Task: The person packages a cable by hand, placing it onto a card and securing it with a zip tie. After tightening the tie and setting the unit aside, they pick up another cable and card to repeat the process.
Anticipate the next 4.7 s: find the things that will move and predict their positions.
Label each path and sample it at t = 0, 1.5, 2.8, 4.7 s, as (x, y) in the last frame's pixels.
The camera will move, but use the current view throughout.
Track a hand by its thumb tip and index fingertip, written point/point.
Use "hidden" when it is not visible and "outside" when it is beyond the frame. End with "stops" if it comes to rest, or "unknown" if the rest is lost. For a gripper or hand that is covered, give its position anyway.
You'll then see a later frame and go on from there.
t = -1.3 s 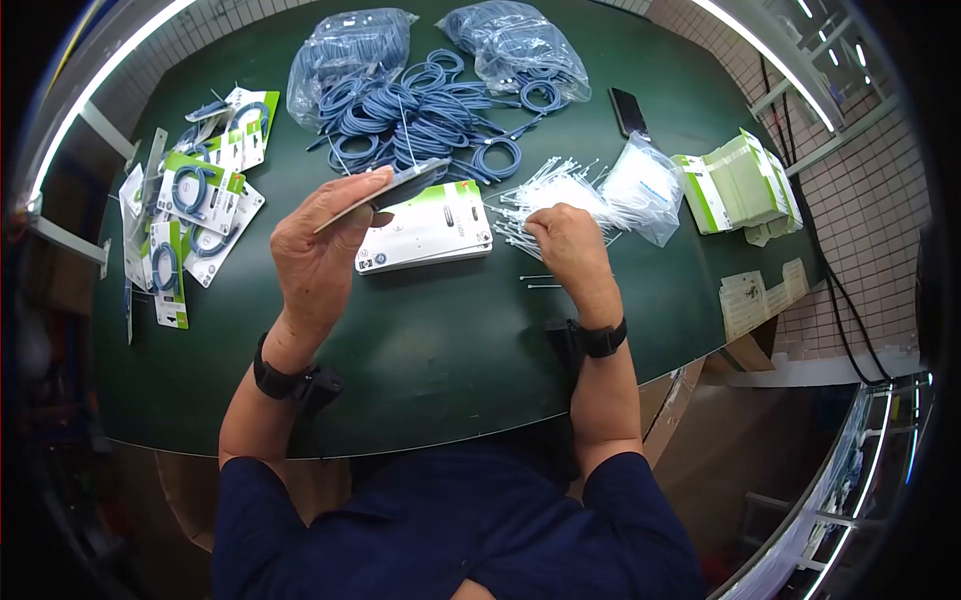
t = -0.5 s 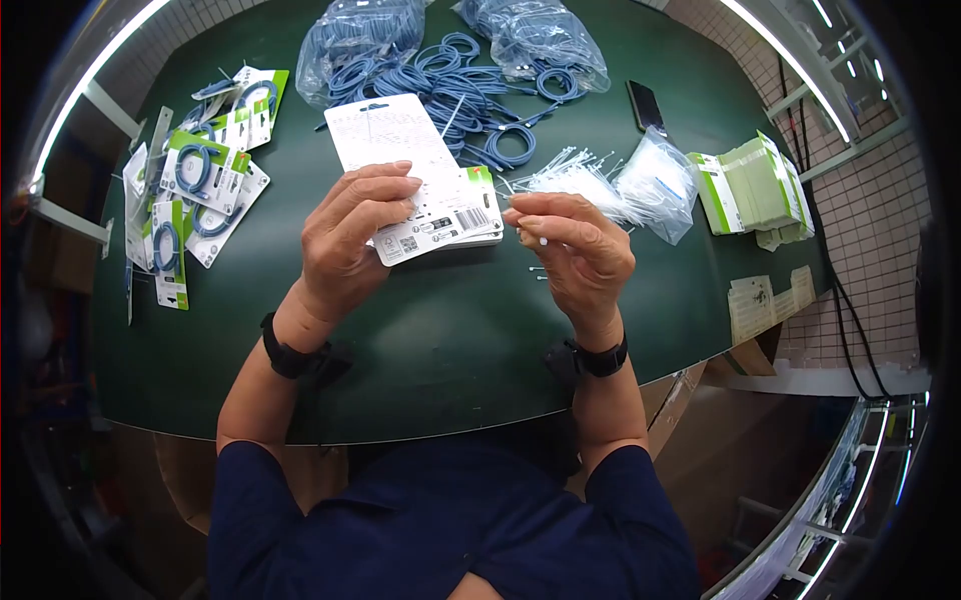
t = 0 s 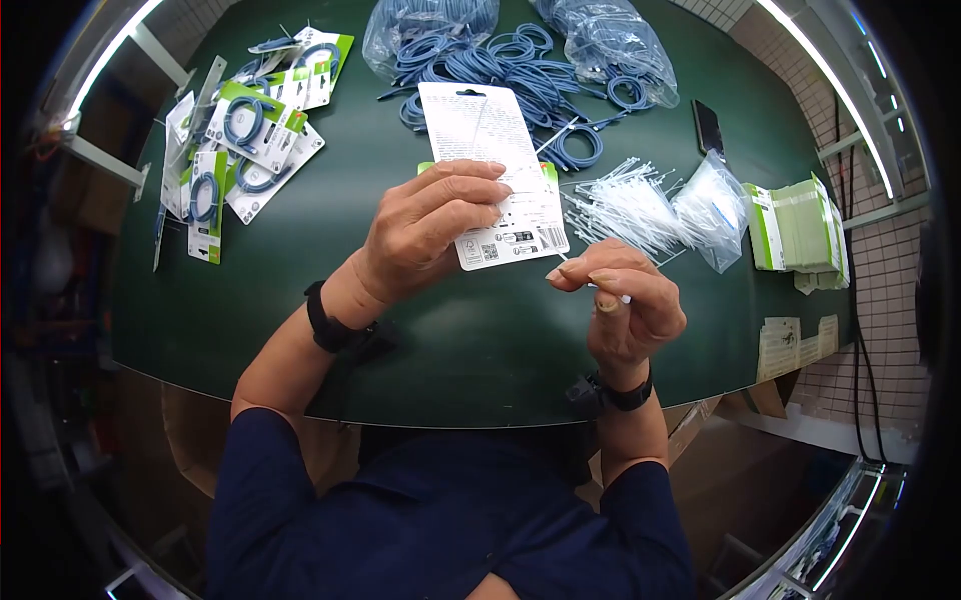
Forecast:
green and white card with coiled blue cable: (490, 174) (482, 175) (499, 252) hidden
white zip tie: (592, 277) (578, 265) (621, 232) (523, 245)
left hand: (501, 231)/(490, 215) (504, 238)/(492, 224) (481, 202)/(497, 201) unknown
right hand: (603, 295)/(600, 272) (569, 259)/(580, 250) (603, 238)/(628, 227) (514, 309)/(541, 307)

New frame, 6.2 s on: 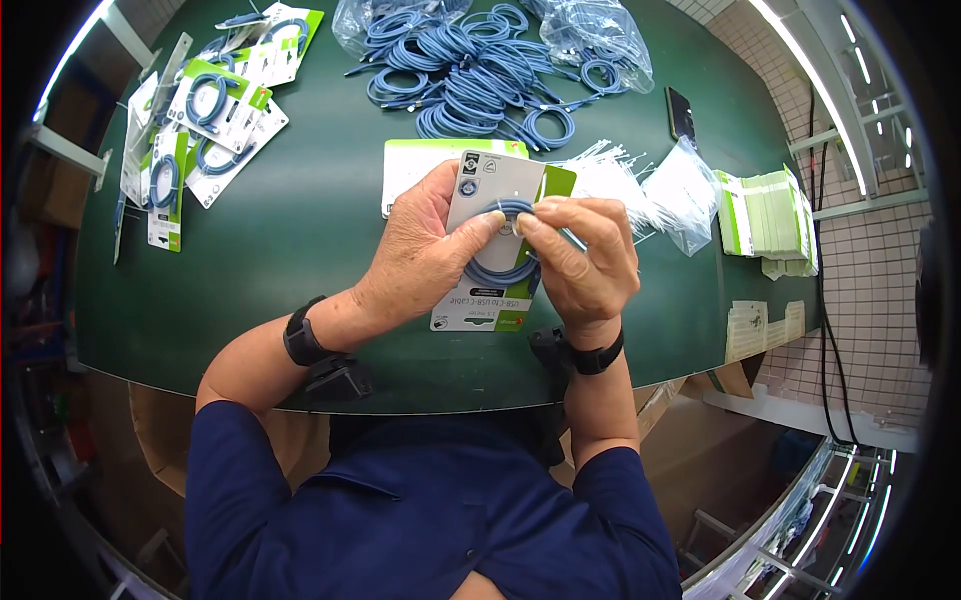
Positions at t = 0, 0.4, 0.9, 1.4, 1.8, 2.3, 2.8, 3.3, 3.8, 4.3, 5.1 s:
green and white card with coiled blue cable: (499, 243) (497, 243) (498, 242) (495, 241) (498, 239) (491, 248) (523, 270) (526, 280) (506, 282) (469, 225) (508, 209)
white zip tie: (518, 226) (519, 229) (519, 230) (518, 228) (520, 231) (524, 232) (534, 259) (538, 270) (514, 258) hidden hidden
left hand: (502, 216)/(505, 180) (500, 216)/(504, 181) (502, 216)/(505, 181) (501, 217)/(505, 184) (500, 226)/(504, 184) (500, 232)/(508, 196) (517, 257)/(528, 212) (521, 275)/(528, 234) (519, 269)/(515, 227) (476, 178)/(463, 154) (488, 253)/(503, 236)
right hand: (526, 226)/(530, 217) (521, 235)/(527, 231) (524, 227)/(534, 220) (523, 221)/(533, 218) (527, 213)/(532, 207) (537, 222)/(534, 202) (567, 200)/(556, 186) (547, 225)/(549, 221) (525, 203)/(541, 207) (556, 189)/(547, 173) (544, 191)/(521, 185)

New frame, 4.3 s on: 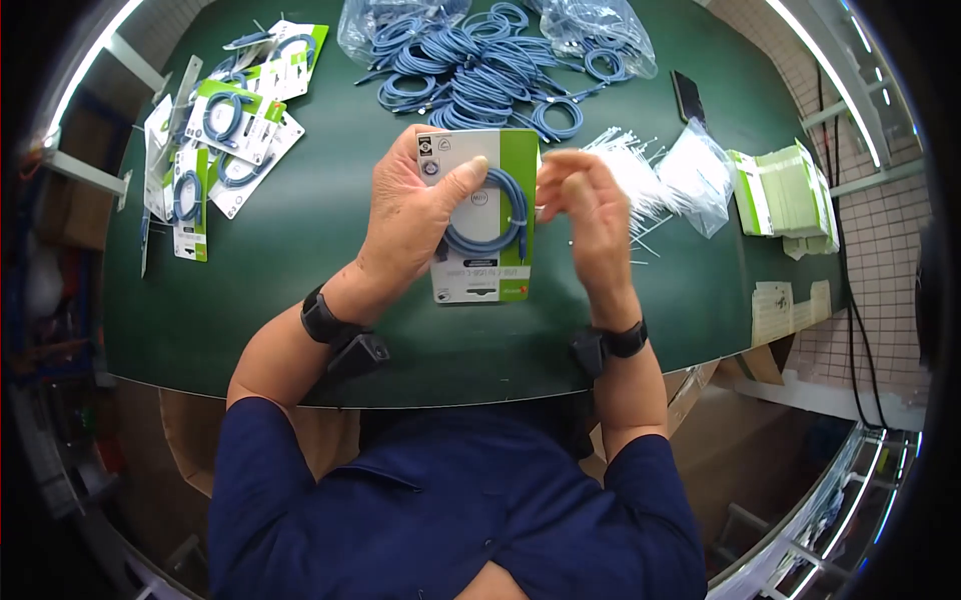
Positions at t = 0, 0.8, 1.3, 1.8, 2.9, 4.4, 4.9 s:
green and white card with coiled blue cable: (480, 214) (512, 195) (496, 190) (505, 200) (472, 264) (496, 209) (519, 197)
left hand: (483, 169)/(470, 148) (502, 242)/(515, 224) (509, 237)/(502, 227) (519, 230)/(521, 191) (465, 247)/(459, 242) (474, 266)/(471, 220) (494, 207)/(508, 184)
right hand: (561, 174)/(552, 160) (550, 177)/(529, 174) (521, 182)/(517, 181) (528, 183)/(524, 180) (481, 226)/(468, 226) (540, 210)/(520, 188) (572, 185)/(544, 173)

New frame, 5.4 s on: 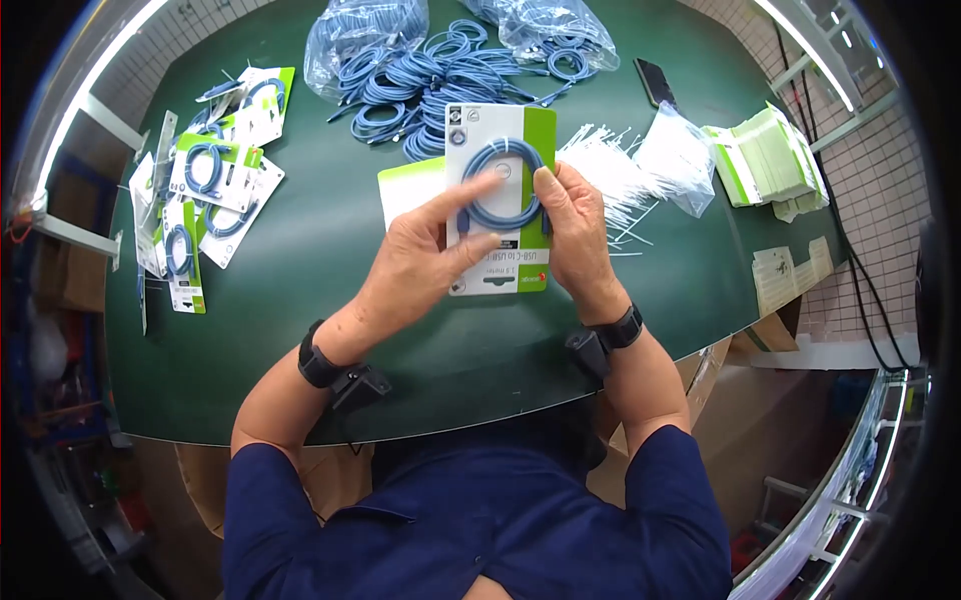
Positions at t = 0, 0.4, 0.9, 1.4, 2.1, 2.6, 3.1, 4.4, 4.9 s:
green and white card with coiled blue cable: (500, 198) (487, 202) (496, 193) (317, 95) (200, 108) stops
coiled blue cable: (380, 120) (380, 120) (380, 120) (380, 120) (380, 120) (380, 119) (333, 118) (462, 215) (486, 254)
left hand: (490, 228)/(496, 195) (480, 236)/(488, 222) (478, 238)/(484, 217) (284, 130)/(279, 102) (193, 128)/(162, 114) (377, 133)/(376, 120) (341, 127)/(321, 123) (461, 180)/(459, 199) (468, 252)/(475, 251)
right hand: (540, 173)/(516, 167) (523, 184)/(499, 178) (532, 183)/(512, 167) (520, 190)/(509, 170) (499, 203)/(488, 196) (502, 198)/(492, 193) (500, 205)/(489, 202) (490, 208)/(477, 190) (503, 229)/(466, 223)

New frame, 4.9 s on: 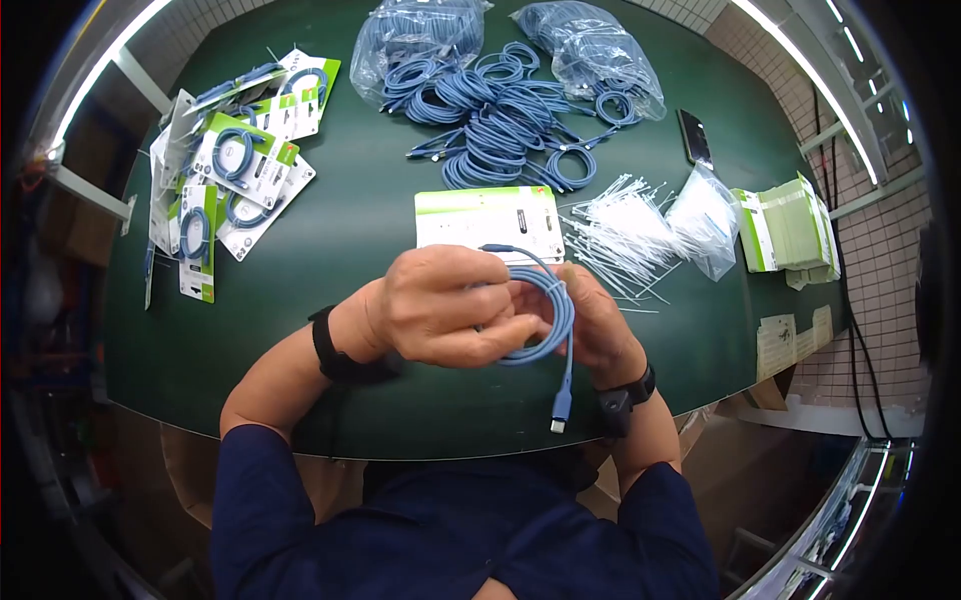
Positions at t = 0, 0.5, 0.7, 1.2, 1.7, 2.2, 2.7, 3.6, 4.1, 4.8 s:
coiled blue cable: (526, 312) (540, 230) (584, 201) (513, 217) (497, 240) (501, 251) (496, 266) (517, 246) (513, 230) (528, 210)
left hand: (509, 308)/(520, 314) (482, 225)/(500, 192) (514, 242)/(528, 213) (463, 174)/(499, 162) (478, 192)/(502, 191) (499, 202)/(518, 224) (510, 237)/(521, 224) (504, 222)/(457, 127) (551, 299)/(552, 228) (531, 289)/(529, 287)
right hand: (544, 287)/(506, 271) (580, 234)/(550, 216) (617, 217)/(590, 204) (553, 203)/(522, 197) (515, 225)/(504, 247) (524, 222)/(519, 260) (512, 250)/(508, 279) (555, 232)/(541, 248) (559, 241)/(549, 242) (581, 233)/(562, 210)

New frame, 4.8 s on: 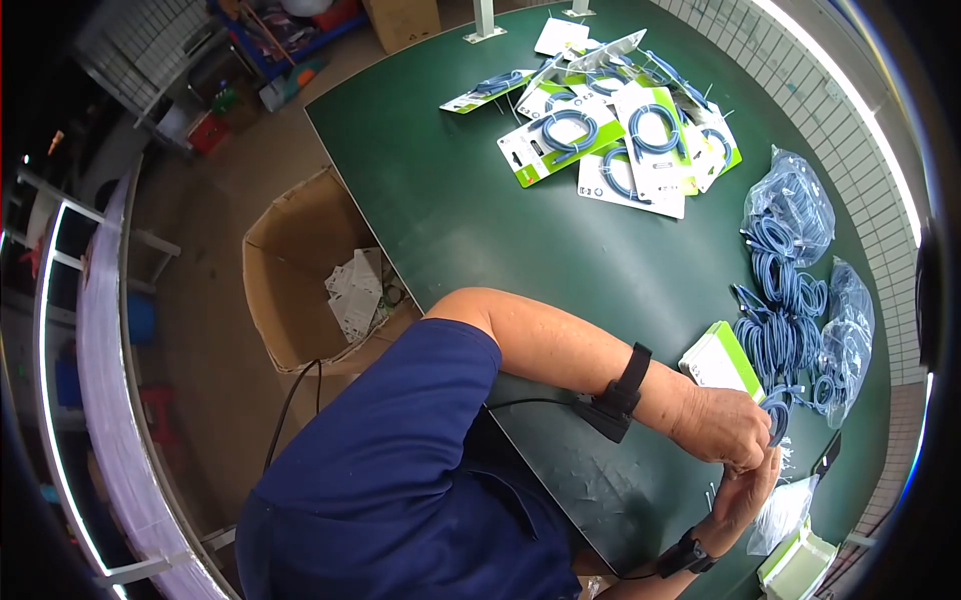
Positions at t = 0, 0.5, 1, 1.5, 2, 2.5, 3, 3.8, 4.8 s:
coiled blue cable: (772, 417) (772, 421) (771, 426) (764, 427) (772, 439) (783, 438) (770, 450) (773, 431) (739, 433)
green and white packaging card: (722, 367) (722, 367) (722, 367) (722, 367) (716, 383) (725, 372) (685, 412) (701, 409) (663, 388)
left hand: (732, 459)/(733, 457) (727, 457)/(730, 466) (736, 450)/(741, 447) (729, 445)/(742, 451) (707, 414)/(756, 380) (721, 391)/(750, 378) (709, 433)/(719, 436) (723, 412)/(723, 412) (694, 423)/(697, 420)
right hand: (766, 455)/(767, 430) (729, 448)/(750, 425) (739, 464)/(753, 455) (737, 459)/(749, 454) (747, 459)/(757, 456) (758, 455)/(769, 450) (744, 468)/(759, 467) (746, 435)/(761, 441) (708, 457)/(729, 455)

